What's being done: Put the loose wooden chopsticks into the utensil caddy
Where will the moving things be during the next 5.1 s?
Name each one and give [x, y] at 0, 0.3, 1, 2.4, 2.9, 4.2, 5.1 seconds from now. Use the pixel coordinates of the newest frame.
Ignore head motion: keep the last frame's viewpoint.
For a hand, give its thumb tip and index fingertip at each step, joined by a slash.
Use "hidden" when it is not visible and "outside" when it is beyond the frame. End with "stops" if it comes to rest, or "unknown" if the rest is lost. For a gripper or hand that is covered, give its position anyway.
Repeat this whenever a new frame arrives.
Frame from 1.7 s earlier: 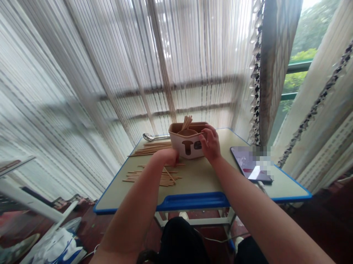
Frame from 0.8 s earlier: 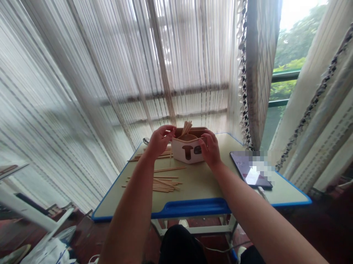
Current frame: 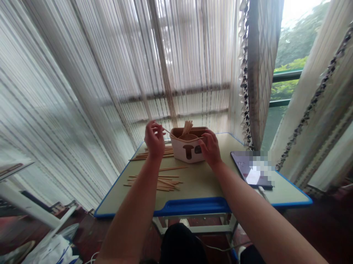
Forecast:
wooden chopstick: [166, 131] [174, 133] [179, 131] hidden hidden hidden hidden
left hand: [160, 127]/[157, 122] [172, 132]/[172, 127] [180, 134]/[181, 133] [179, 133]/[176, 129] [178, 135]/[179, 134] [171, 170]/[172, 163] [175, 163]/[176, 162]

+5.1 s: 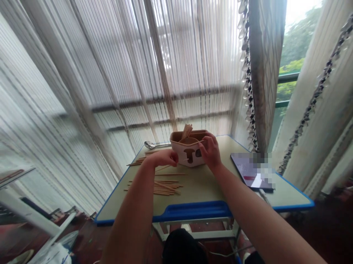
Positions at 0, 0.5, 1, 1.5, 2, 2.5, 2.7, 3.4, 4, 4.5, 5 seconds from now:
wooden chopstick: [164, 168] [167, 133] [157, 130] [174, 139] [182, 131] [184, 130] [184, 130] hidden hidden hidden hidden
wooden chopstick: [165, 175] [165, 175] [165, 175] [165, 175] [165, 175] [165, 175] [165, 175] [183, 159] [165, 132] [177, 138] [183, 135]
left hand: [175, 167]/[176, 165] [170, 137]/[169, 136] [154, 129]/[152, 128] [175, 140]/[177, 138] [180, 141]/[180, 137] [176, 138]/[175, 134] [168, 153]/[165, 153] [185, 157]/[186, 158] [161, 130]/[161, 132] [175, 140]/[174, 139] [180, 139]/[182, 140]

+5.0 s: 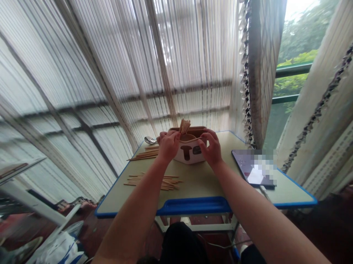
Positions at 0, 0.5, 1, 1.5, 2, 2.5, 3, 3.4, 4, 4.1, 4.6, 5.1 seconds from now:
wooden chopstick: hidden hidden hidden hidden [169, 164] [171, 127] [179, 135] [183, 129] hidden hidden hidden hidden
pile of wooden chopsticks: [163, 182] [163, 182] [161, 183] [161, 172] [153, 172] [164, 168] stops
left hand: [179, 134]/[182, 135] [163, 140]/[163, 140] [164, 180]/[168, 166] [177, 168]/[176, 160] [170, 162]/[174, 160] [170, 113]/[168, 111] [175, 130]/[177, 130] [177, 131]/[180, 133] [169, 148]/[170, 149] [171, 155]/[168, 156] [169, 168]/[170, 166] [170, 164]/[172, 162]
right hand: [200, 140]/[201, 137] [200, 139]/[200, 136] [199, 137]/[199, 138] [200, 138]/[200, 137] [202, 137]/[204, 137] [208, 136]/[205, 138] [206, 136]/[205, 138] [206, 135]/[205, 138] [199, 138]/[203, 137] stops

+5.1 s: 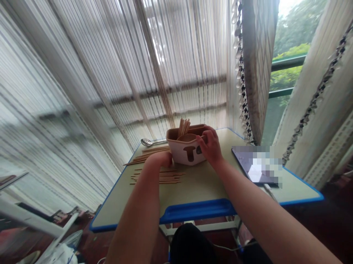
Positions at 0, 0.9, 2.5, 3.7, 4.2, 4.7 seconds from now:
wooden chopstick: [164, 169] [169, 145] [173, 132] hidden hidden hidden
wooden chopstick: hidden [164, 173] [164, 173] [164, 173] [167, 173] [179, 149]
left hand: [169, 166]/[171, 165] [156, 124]/[151, 120] [171, 130]/[170, 121] [172, 157]/[173, 156] [169, 173]/[171, 172] [185, 153]/[187, 152]

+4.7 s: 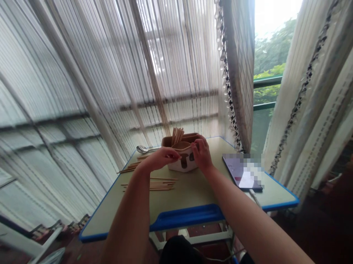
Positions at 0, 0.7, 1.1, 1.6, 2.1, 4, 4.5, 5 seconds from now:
wooden chopstick: [171, 156] [143, 138] [146, 139] [170, 141] [166, 138] [169, 142] stops
wooden chopstick: hidden [159, 179] [159, 179] [159, 179] [159, 179] hidden [167, 142] [143, 134]
left hand: [178, 160]/[181, 159] [132, 133]/[131, 130] [132, 136]/[131, 133] [169, 140]/[168, 140] [159, 136]/[160, 136] unknown

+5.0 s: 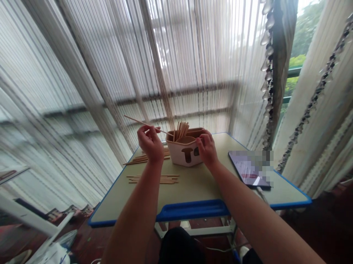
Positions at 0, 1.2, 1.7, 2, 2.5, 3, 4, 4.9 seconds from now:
wooden chopstick: [148, 125] [177, 129] hidden hidden hidden hidden hidden hidden
wooden chopstick: hidden hidden [162, 176] [162, 176] [163, 174] [171, 161] [161, 134] [177, 133]
wooden chopstick: hidden hidden hidden [157, 183] [134, 187] [155, 201] stops
left hand: [153, 127]/[152, 125] [175, 136]/[177, 131] [166, 137]/[166, 133] [164, 174]/[163, 169] [166, 177]/[169, 173] [178, 165]/[178, 165] [154, 126]/[155, 122] [175, 136]/[175, 132]

